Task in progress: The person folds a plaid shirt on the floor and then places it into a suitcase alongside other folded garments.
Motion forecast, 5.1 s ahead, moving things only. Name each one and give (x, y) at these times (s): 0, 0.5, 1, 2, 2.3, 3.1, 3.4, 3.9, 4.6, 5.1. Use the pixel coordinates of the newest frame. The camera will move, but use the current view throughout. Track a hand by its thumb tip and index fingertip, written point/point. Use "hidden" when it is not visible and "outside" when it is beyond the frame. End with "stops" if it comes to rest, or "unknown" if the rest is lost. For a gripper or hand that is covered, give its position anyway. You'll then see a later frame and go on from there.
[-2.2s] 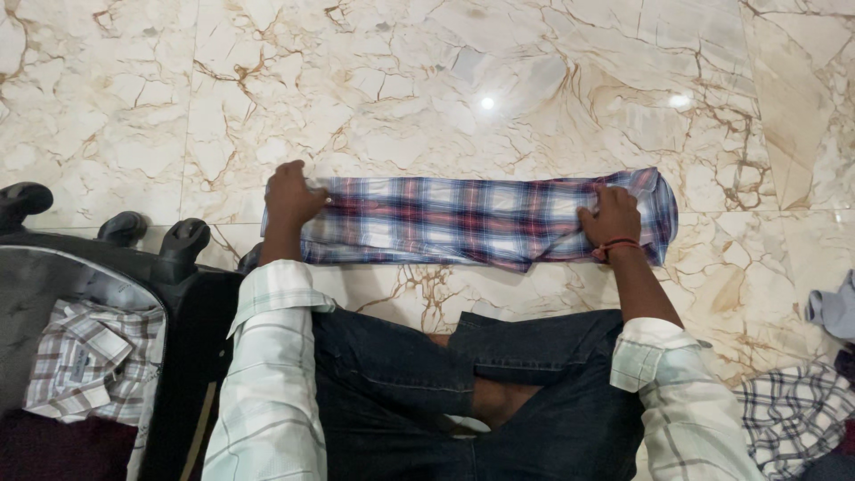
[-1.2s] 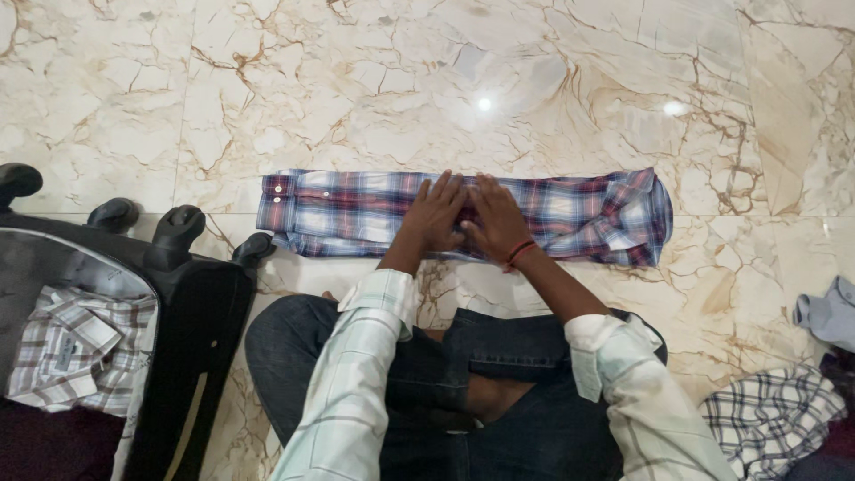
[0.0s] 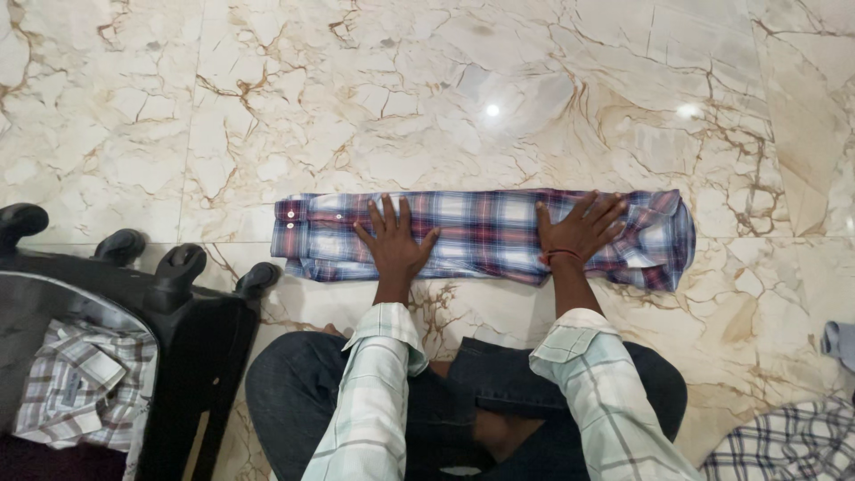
blue and red plaid shirt: (484, 235) (483, 229) (487, 226) (487, 227) (489, 228) (502, 232) (538, 226) stops
left hand: (438, 230)/(400, 197) (437, 225)/(398, 194) (366, 194)/(337, 188) (310, 236)/(295, 244) (310, 240)/(307, 239) (332, 215)/(309, 185) (454, 223)/(433, 180) (440, 245)/(426, 211) (433, 244)/(425, 206) (430, 233)/(415, 197)
right hand: (539, 205)/(595, 191) (572, 199)/(617, 180) (571, 200)/(614, 179) (383, 224)/(401, 197) (387, 224)/(403, 197) (410, 217)/(415, 199) (471, 203)/(442, 205) (472, 226)/(500, 212) (393, 239)/(405, 201) (412, 231)/(429, 198)

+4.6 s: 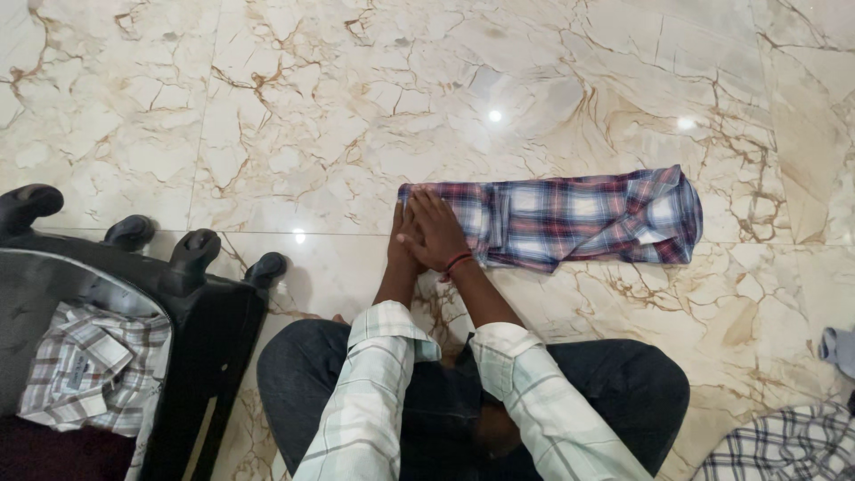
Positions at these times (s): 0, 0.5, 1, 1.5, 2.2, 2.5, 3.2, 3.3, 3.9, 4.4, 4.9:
blue and red plaid shirt: (550, 220) (554, 219) (554, 221) (552, 224) (506, 240) (511, 244) (513, 242) (512, 243) (508, 237) stops
left hand: (443, 237)/(435, 199) (440, 225)/(426, 190) (434, 222)/(404, 194) (419, 219)/(405, 214) (444, 210)/(430, 189) (503, 233)/(486, 211) (463, 226)/(436, 196) (469, 236)/(441, 200) (474, 257)/(458, 210) (468, 241)/(459, 200) (473, 243)/(447, 196)
right hand: (404, 230)/(417, 193) (422, 223)/(439, 191) (454, 222)/(478, 194) (451, 227)/(476, 199) (438, 218)/(423, 220) (502, 216)/(479, 221) (478, 229)/(468, 225) (483, 230)/(471, 227) (491, 231)/(505, 210) (436, 230)/(449, 196) (476, 220)/(496, 190)

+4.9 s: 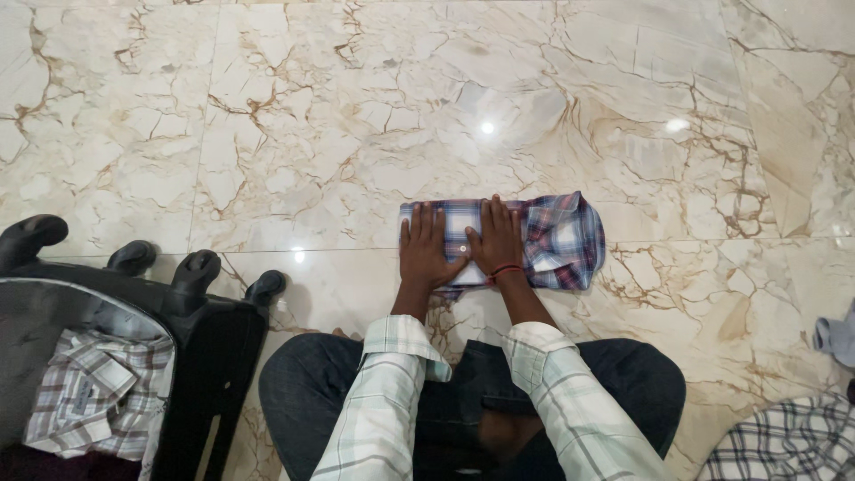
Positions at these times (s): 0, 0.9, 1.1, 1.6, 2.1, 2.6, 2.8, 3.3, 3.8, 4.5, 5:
blue and red plaid shirt: (502, 242) (497, 245) (477, 242) (466, 249) (461, 249) (463, 244) (457, 257) (457, 260) (462, 257) stops
left hand: (466, 253)/(438, 208) (432, 228)/(414, 225) (459, 225)/(432, 209) (469, 241)/(452, 217) (462, 244)/(441, 213) (464, 239)/(465, 206) (468, 256)/(470, 211) (464, 248)/(458, 218) (451, 246)/(441, 216) (469, 249)/(460, 246) (468, 230)/(470, 232)
right hand: (468, 230)/(486, 201) (458, 240)/(477, 223) (461, 226)/(441, 223) (507, 233)/(505, 229) (440, 242)/(450, 210) (454, 233)/(477, 209) (474, 238)/(488, 230) (457, 243)/(467, 219) (452, 238)/(473, 210) (479, 257)/(495, 228) (478, 261)/(497, 231)

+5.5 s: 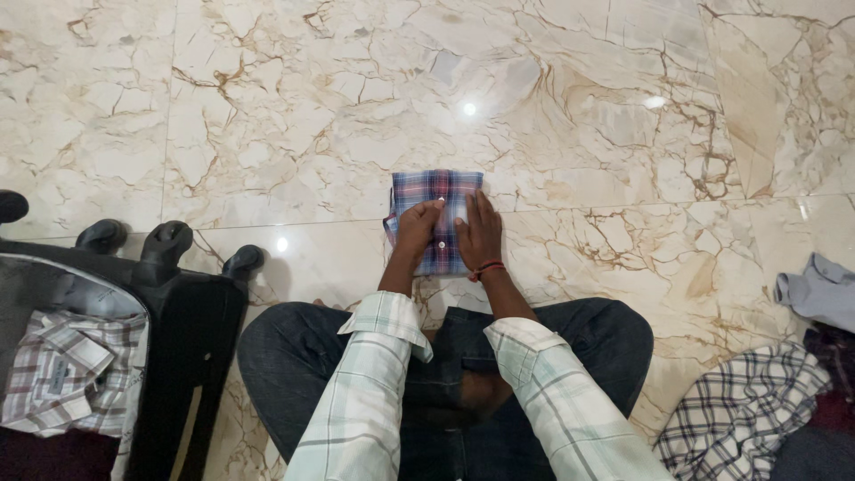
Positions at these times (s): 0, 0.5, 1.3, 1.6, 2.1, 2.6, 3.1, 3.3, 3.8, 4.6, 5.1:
blue and red plaid shirt: (437, 223) (436, 220) (440, 223) (441, 222) (436, 220) (443, 218) (440, 202) stops
left hand: (438, 207)/(444, 204) (432, 213)/(432, 199) (428, 200)/(410, 175) (415, 202)/(395, 180) (406, 200)/(386, 199) (410, 187)/(410, 184) (408, 235)/(416, 221) (404, 225)/(404, 222) (442, 214)/(442, 196) (441, 208)/(410, 172) (414, 206)/(381, 194)
right hand: (458, 221)/(471, 196) (460, 221)/(472, 192) (462, 196)/(476, 176) (482, 205)/(495, 190) (450, 207)/(472, 187) (478, 187)/(482, 184) (480, 245)/(480, 228) (483, 233)/(487, 230) (447, 208)/(447, 190) (455, 202)/(480, 171) (465, 205)/(489, 186)

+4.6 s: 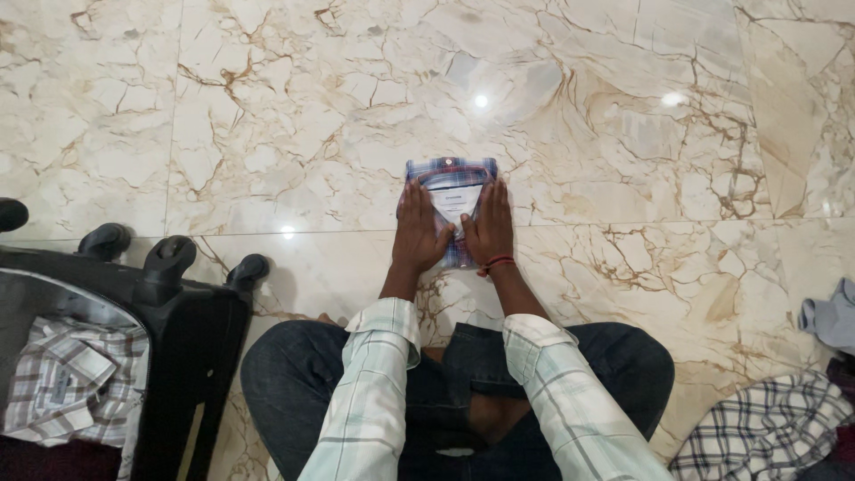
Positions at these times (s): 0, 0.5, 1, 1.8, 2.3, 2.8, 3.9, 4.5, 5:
blue and red plaid shirt: (452, 212) (447, 216) (451, 247) (472, 256) (506, 221) (687, 122) (589, 204) (427, 170) (415, 192)
black wheeled suitcase: (99, 371) (99, 371) (99, 371) (41, 426) (119, 333) (388, 168) (525, 194) (521, 206) (514, 192)
left hand: (451, 226)/(420, 189) (423, 223)/(389, 210) (422, 243)/(406, 237) (166, 266)/(51, 297) (324, 219)/(232, 187) (569, 275)/(552, 192) (427, 321)/(427, 307) (432, 331)/(422, 309) (425, 281)/(414, 237)
right hand: (465, 219)/(491, 188) (475, 222)/(500, 202) (472, 250)/(475, 252) (495, 263)/(498, 232) (531, 232)/(542, 210) (700, 150)/(753, 118) (624, 217)/(634, 188) (481, 186)/(487, 162) (454, 211)/(469, 177)

